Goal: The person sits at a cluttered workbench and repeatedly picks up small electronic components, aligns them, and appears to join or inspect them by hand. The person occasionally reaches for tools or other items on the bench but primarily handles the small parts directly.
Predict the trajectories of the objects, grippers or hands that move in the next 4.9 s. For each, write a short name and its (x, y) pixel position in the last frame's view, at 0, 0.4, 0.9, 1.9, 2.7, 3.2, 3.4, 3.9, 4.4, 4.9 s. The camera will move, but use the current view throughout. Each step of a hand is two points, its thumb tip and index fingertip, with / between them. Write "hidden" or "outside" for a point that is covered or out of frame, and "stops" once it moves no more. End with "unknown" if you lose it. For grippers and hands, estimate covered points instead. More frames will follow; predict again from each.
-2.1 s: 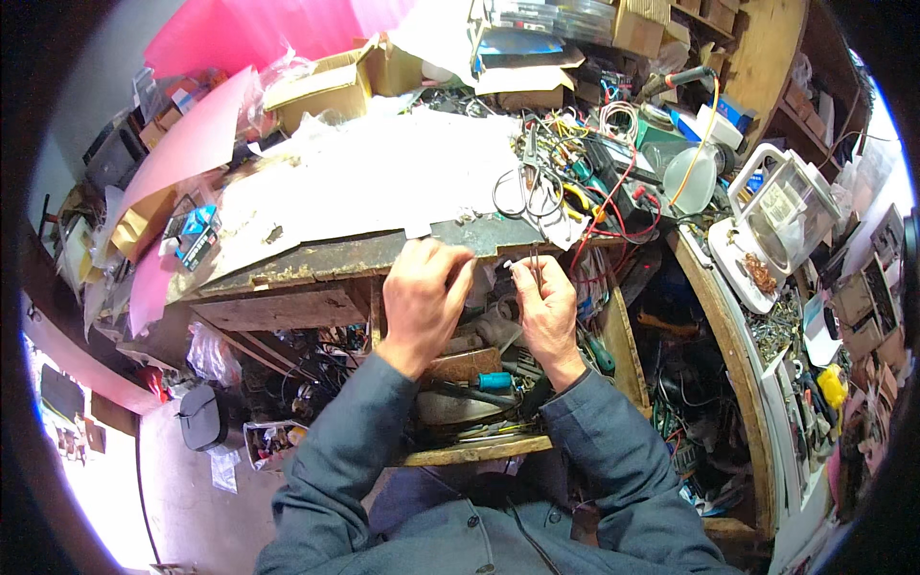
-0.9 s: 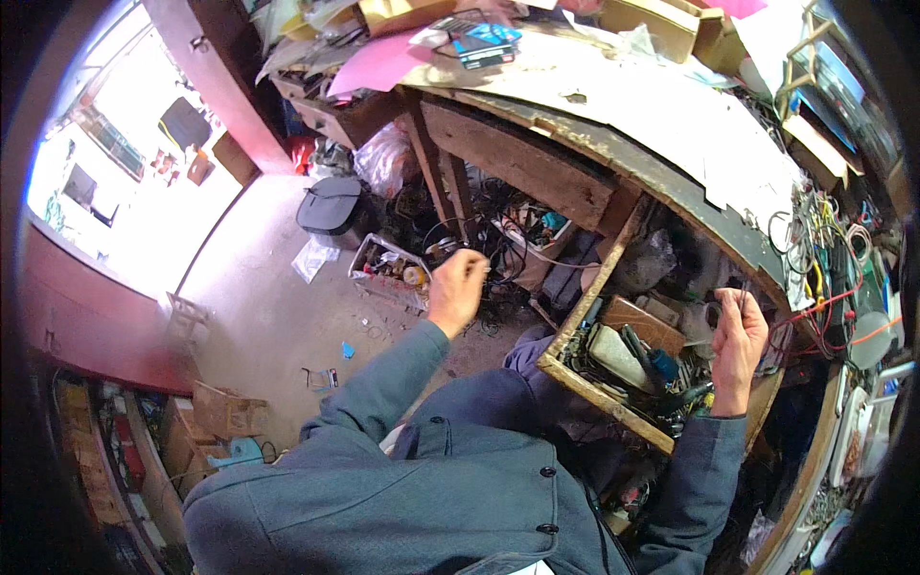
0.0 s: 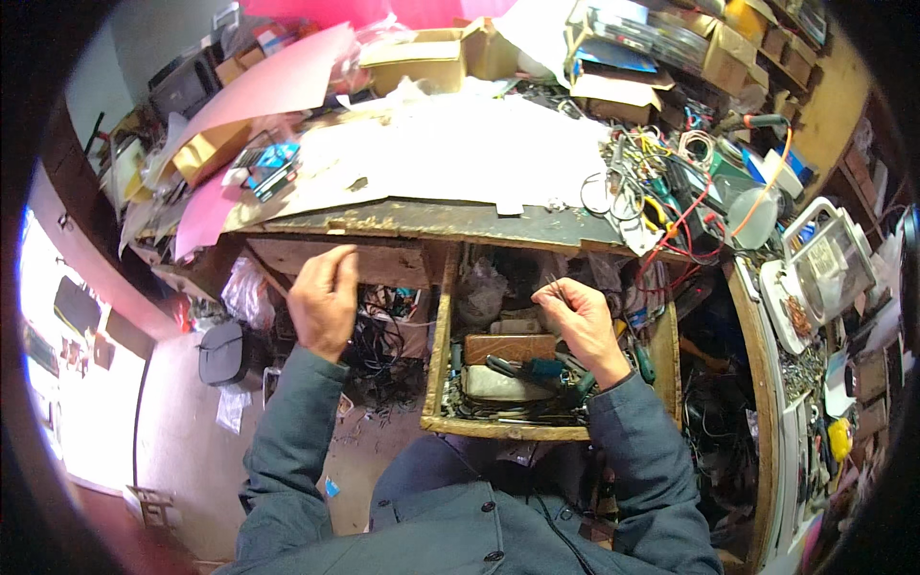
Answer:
metal tweezers: (559, 296) (565, 290) (566, 285) (566, 285) (548, 289) (546, 289) (546, 289) (544, 283) (572, 271) (557, 281)
small white component: hidden hidden (542, 234) (544, 287) stops
left hand: (351, 260)/(347, 251) (539, 214)/(550, 193) (535, 245)/(538, 228) (539, 294)/(541, 280) (530, 289)/(529, 278) (526, 291)/(528, 280) (528, 292)/(531, 283) (527, 290)/(529, 282) (527, 291)/(529, 282) (533, 295)/(532, 276)
right hand: (541, 298)/(536, 301) (547, 293)/(544, 297) (565, 279)/(549, 291) (553, 288)/(548, 286) (548, 296)/(542, 280) (545, 294)/(543, 285) (546, 294)/(548, 286) (542, 287)/(540, 292) (556, 281)/(559, 276) (546, 289)/(546, 287)

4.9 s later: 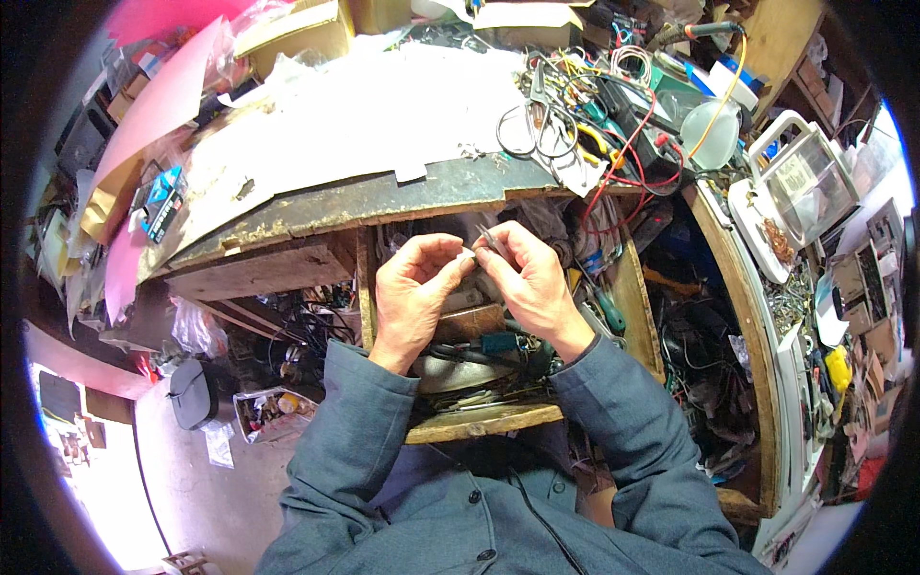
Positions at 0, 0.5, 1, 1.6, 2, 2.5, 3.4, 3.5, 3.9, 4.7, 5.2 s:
metal tweezers: (492, 241) (488, 233) (470, 255) (471, 255) (469, 258) (470, 250) (467, 259) (465, 259) (466, 257) (501, 250) (493, 254)
small white component: (469, 252) (451, 247) (454, 251) (458, 251) (456, 254) (456, 253) (457, 257) (454, 254) (455, 251) (459, 258) (469, 257)
left hand: (466, 264)/(460, 242) (458, 255)/(438, 213) (457, 259)/(440, 214) (457, 259)/(435, 212) (455, 261)/(438, 217) (457, 260)/(433, 215) (450, 263)/(441, 222) (449, 263)/(433, 223) (452, 261)/(434, 228) (455, 265)/(441, 231) (462, 266)/(447, 230)
right hand: (480, 253)/(480, 251) (482, 250)/(482, 255) (472, 265)/(472, 263) (473, 262)/(477, 266) (471, 267)/(475, 271) (473, 260)/(476, 268) (469, 267)/(472, 274) (467, 267)/(470, 274) (465, 267)/(466, 274) (480, 255)/(488, 248) (480, 258)/(484, 255)

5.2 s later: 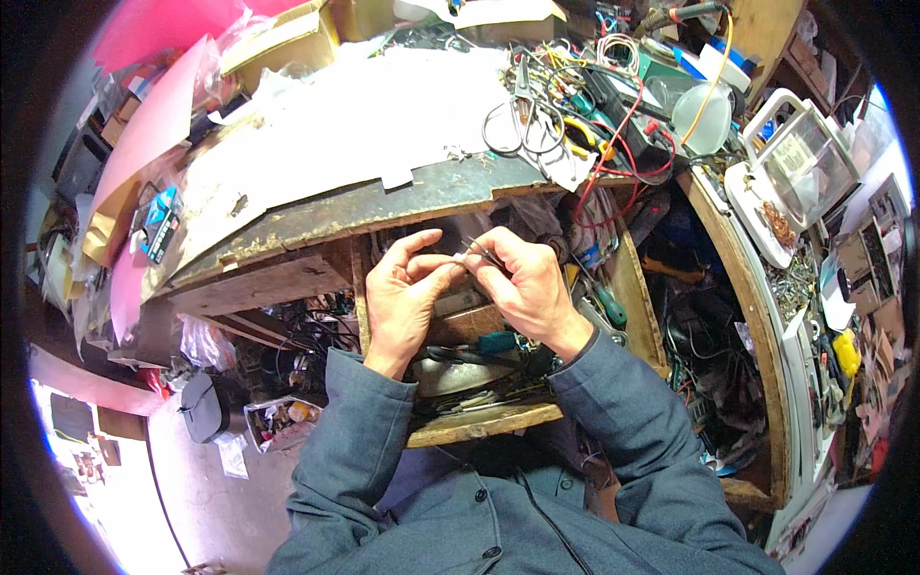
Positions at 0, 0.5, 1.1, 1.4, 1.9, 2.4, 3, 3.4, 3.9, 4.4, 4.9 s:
metal tweezers: (484, 254) (540, 215) (534, 223) (514, 230) (504, 243) (505, 254) (493, 259) (485, 263) (486, 262) (497, 238) (498, 254)
small white component: (461, 259) (508, 204) (498, 211) (478, 237) hidden hidden hidden hidden hidden hidden hidden
small white component: hidden hidden hidden hidden hidden hidden hidden hidden (449, 156) (466, 254) (459, 265)
left hand: (455, 268)/(439, 233) (455, 252)/(454, 232) (468, 156)/(471, 146) (481, 245)/(472, 228) (320, 371)/(315, 366) (247, 399)/(236, 395) (397, 195)/(397, 179) (455, 159)/(452, 155) (447, 162)/(444, 150) (465, 263)/(451, 223) (457, 273)/(455, 252)
right hand: (472, 260)/(476, 257) (516, 210)/(517, 213) (507, 216)/(509, 219) (488, 237)/(485, 240) (487, 258)/(481, 254) (484, 266)/(481, 263) (471, 271)/(470, 268) (466, 271)/(467, 269) (466, 269)/(467, 267) (479, 248)/(475, 246) (472, 269)/(469, 262)

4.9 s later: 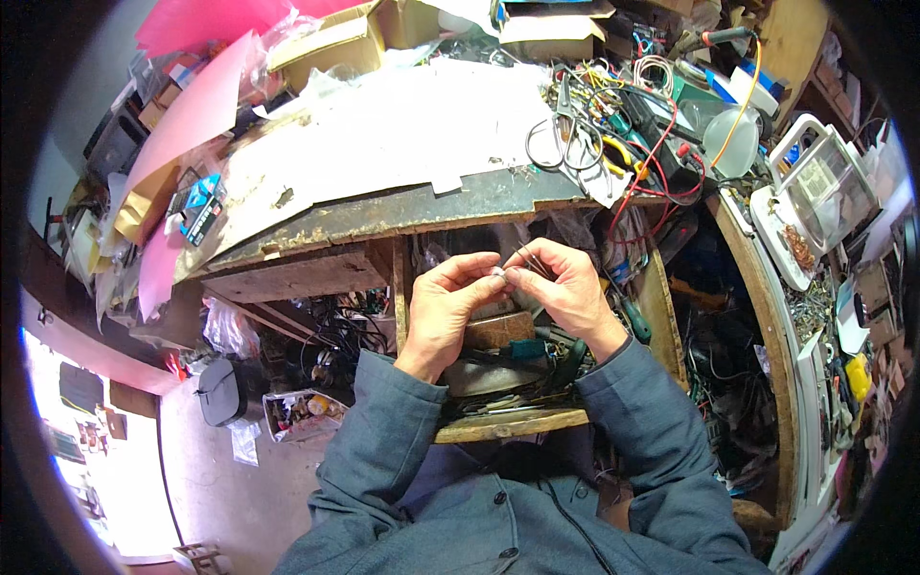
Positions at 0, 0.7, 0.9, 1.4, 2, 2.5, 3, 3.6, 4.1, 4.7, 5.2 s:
metal tweezers: (535, 263) (508, 263) (503, 264) (500, 269) (504, 262) (502, 265) hidden hidden hidden hidden (517, 253)
small white component: (497, 272) (481, 261) (485, 261) (487, 265) (496, 268) (491, 264) hidden hidden hidden (538, 242) (483, 249)
left hand: (495, 279)/(494, 259) (479, 267)/(476, 252) (477, 270)/(476, 254) (481, 273)/(479, 258) (487, 279)/(487, 262) (483, 273)/(481, 257) (485, 277)/(489, 263) (521, 252)/(517, 245) (533, 258)/(532, 249) (528, 250)/(532, 244) (481, 253)/(486, 246)
right hand: (510, 276)/(507, 269) (516, 265)/(508, 269) (509, 270)/(506, 270) (505, 277)/(506, 273) (506, 266)/(506, 265) (507, 273)/(508, 273) (507, 269)/(505, 266) (540, 245)/(541, 256) (542, 239)/(539, 243) (540, 245)/(541, 251) (522, 258)/(515, 260)

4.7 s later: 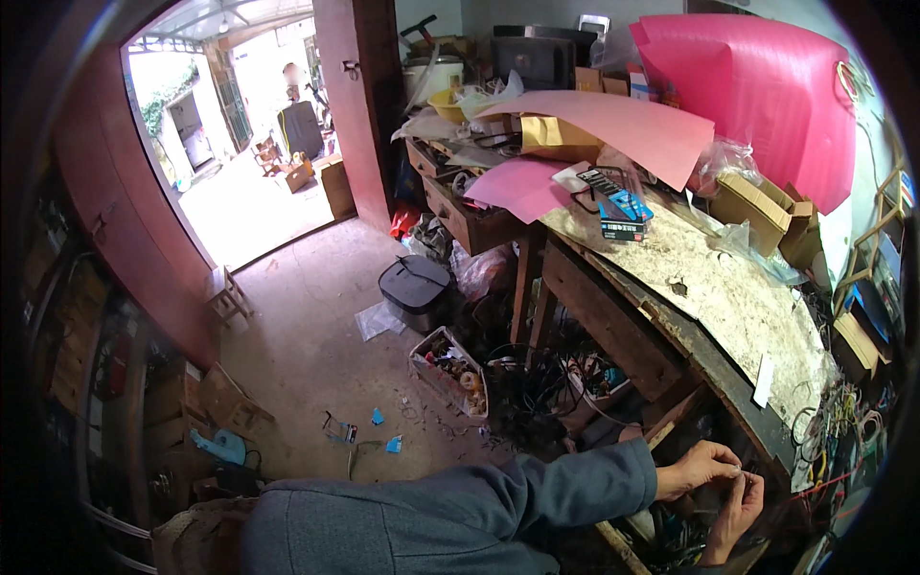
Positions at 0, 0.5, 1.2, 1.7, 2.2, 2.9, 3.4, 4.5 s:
small white component: (742, 471) (727, 446) (725, 461) stops
left hand: (735, 471)/(737, 469) (725, 447)/(728, 446) (721, 464)/(728, 456) stops
right hand: (743, 474)/(737, 478) (739, 473)/(732, 470) (728, 476)/(729, 474) (725, 479)/(725, 477) (726, 478)/(721, 482) (724, 474)/(721, 475) (723, 475)/(718, 478) (726, 475)/(723, 471)

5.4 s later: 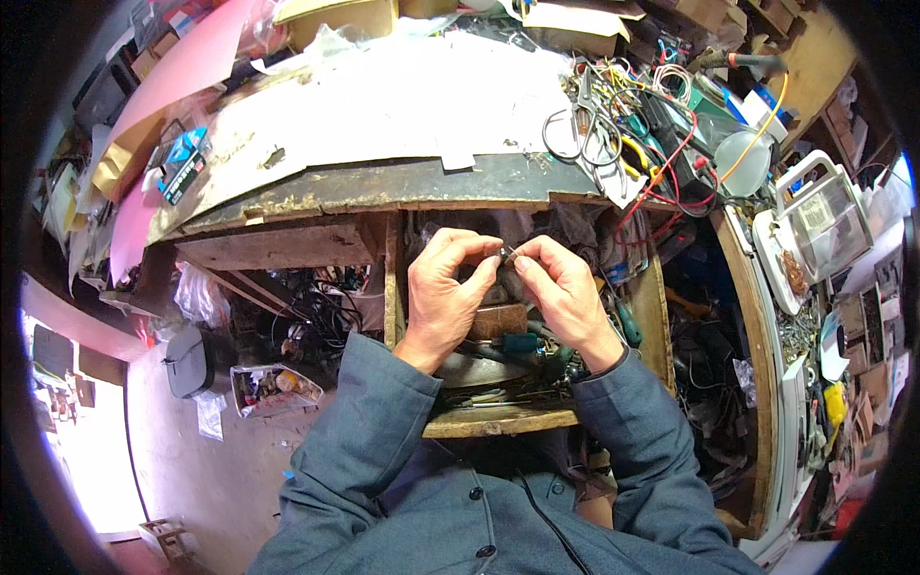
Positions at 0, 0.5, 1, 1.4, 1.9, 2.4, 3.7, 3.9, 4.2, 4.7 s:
metal tweezers: (513, 254) (512, 254) (509, 255) (513, 259) (506, 255) (509, 250) (505, 248) (507, 249) (520, 238) (532, 243)
right hand: (518, 261)/(513, 267) (519, 260)/(506, 259) (515, 265)/(507, 256) (512, 267)/(510, 263) (510, 264)/(513, 266) (512, 255)/(509, 259) (513, 253)/(517, 250) (516, 251)/(520, 256) (525, 240)/(522, 254) (514, 250)/(512, 251)

